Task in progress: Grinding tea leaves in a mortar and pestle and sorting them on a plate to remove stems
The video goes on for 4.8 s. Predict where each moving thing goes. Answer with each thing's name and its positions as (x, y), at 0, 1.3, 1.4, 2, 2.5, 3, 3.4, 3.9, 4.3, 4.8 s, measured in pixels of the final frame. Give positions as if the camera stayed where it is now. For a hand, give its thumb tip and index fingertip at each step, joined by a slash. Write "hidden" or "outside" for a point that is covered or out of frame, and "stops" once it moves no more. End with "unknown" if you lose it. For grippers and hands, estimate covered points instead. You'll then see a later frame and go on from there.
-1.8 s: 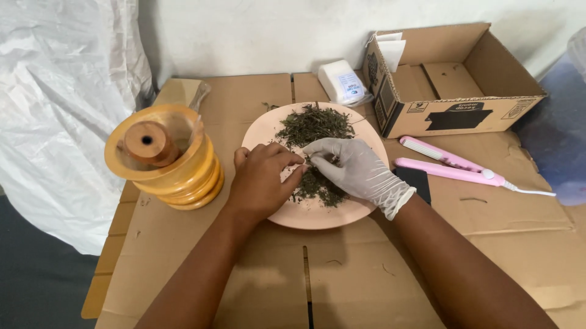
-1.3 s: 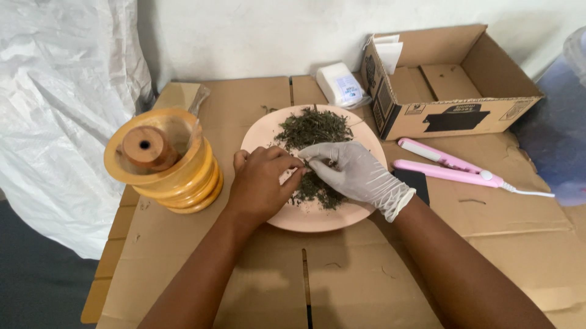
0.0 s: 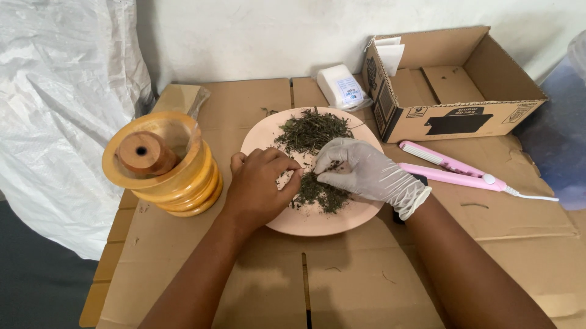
left hand: (298, 174)/(297, 173) (294, 170)/(297, 162) (293, 171)/(296, 161) (295, 171)/(296, 162) (303, 175)/(305, 169) (302, 171)/(303, 167) (301, 170)/(299, 167) (301, 173)/(299, 169) (303, 170)/(303, 164) (297, 170)/(297, 165)
right hand: (318, 180)/(314, 174) (326, 149)/(318, 117) (327, 150)/(313, 126) (317, 174)/(316, 169) (312, 163)/(310, 162) (311, 163)/(312, 164) (317, 177)/(314, 169) (316, 160)/(311, 160) (316, 162)/(311, 164) (321, 145)/(312, 137)

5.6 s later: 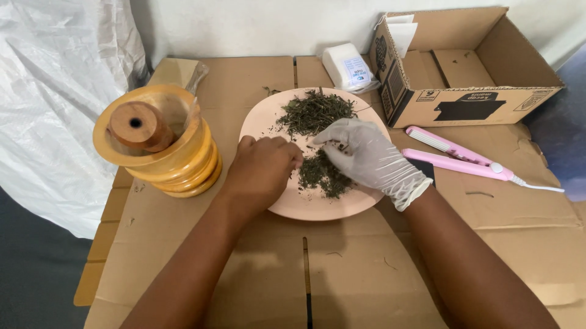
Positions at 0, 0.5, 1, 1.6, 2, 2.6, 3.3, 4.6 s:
left hand: (293, 165)/(296, 166) (300, 157)/(304, 138) (309, 159)/(311, 151) (306, 153)/(304, 150) (304, 152)/(303, 151) (301, 147)/(301, 143) (300, 164)/(307, 152) (299, 155)/(307, 139)
right hand: (322, 149)/(312, 146) (322, 152)/(318, 149) (318, 150)/(308, 134) (317, 155)/(307, 147) (317, 146)/(309, 145) (318, 151)/(314, 148) (325, 175)/(325, 170) (335, 128)/(328, 102)

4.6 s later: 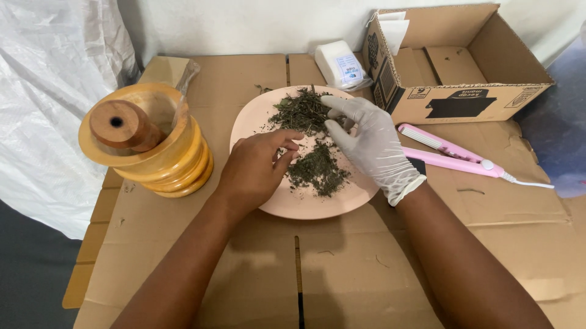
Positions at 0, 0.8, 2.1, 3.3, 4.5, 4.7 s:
left hand: (293, 153)/(301, 137) (288, 162)/(300, 144) (297, 154)/(295, 133) (294, 153)/(287, 115) (298, 162)/(299, 158) (301, 155)/(298, 154)
right hand: (328, 125)/(321, 99) (330, 139)/(305, 118) (303, 159)/(299, 151) (305, 152)/(298, 150) (326, 154)/(318, 146) (322, 151)/(322, 152)

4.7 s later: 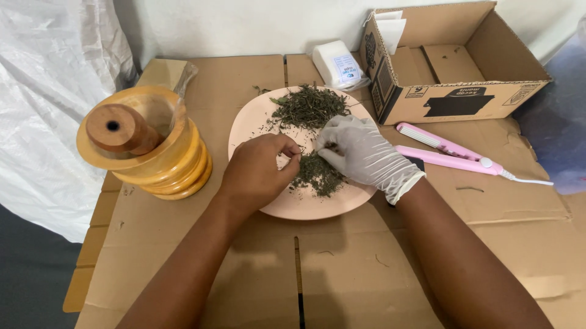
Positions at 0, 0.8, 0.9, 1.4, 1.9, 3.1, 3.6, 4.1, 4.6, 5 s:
small tea stem: hidden hidden hidden (320, 127) (303, 145) (302, 149) stops
right hand: (319, 152)/(319, 152) (324, 148)/(317, 146) (321, 145)/(314, 142) (320, 131)/(317, 119) (315, 145)/(302, 138) (307, 150)/(309, 149) (305, 151)/(306, 154) (307, 147)/(307, 152) (306, 154)/(300, 147) (302, 155)/(295, 150)

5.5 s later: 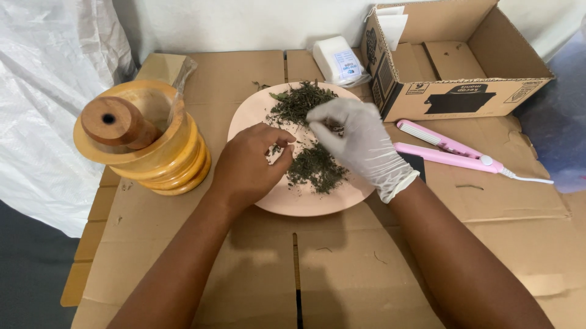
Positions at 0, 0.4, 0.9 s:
left hand: (291, 147)/(290, 142) (289, 160)/(295, 147) (287, 158)/(290, 146)
right hand: (310, 124)/(303, 122) (309, 162)/(296, 150) (315, 138)/(304, 132)

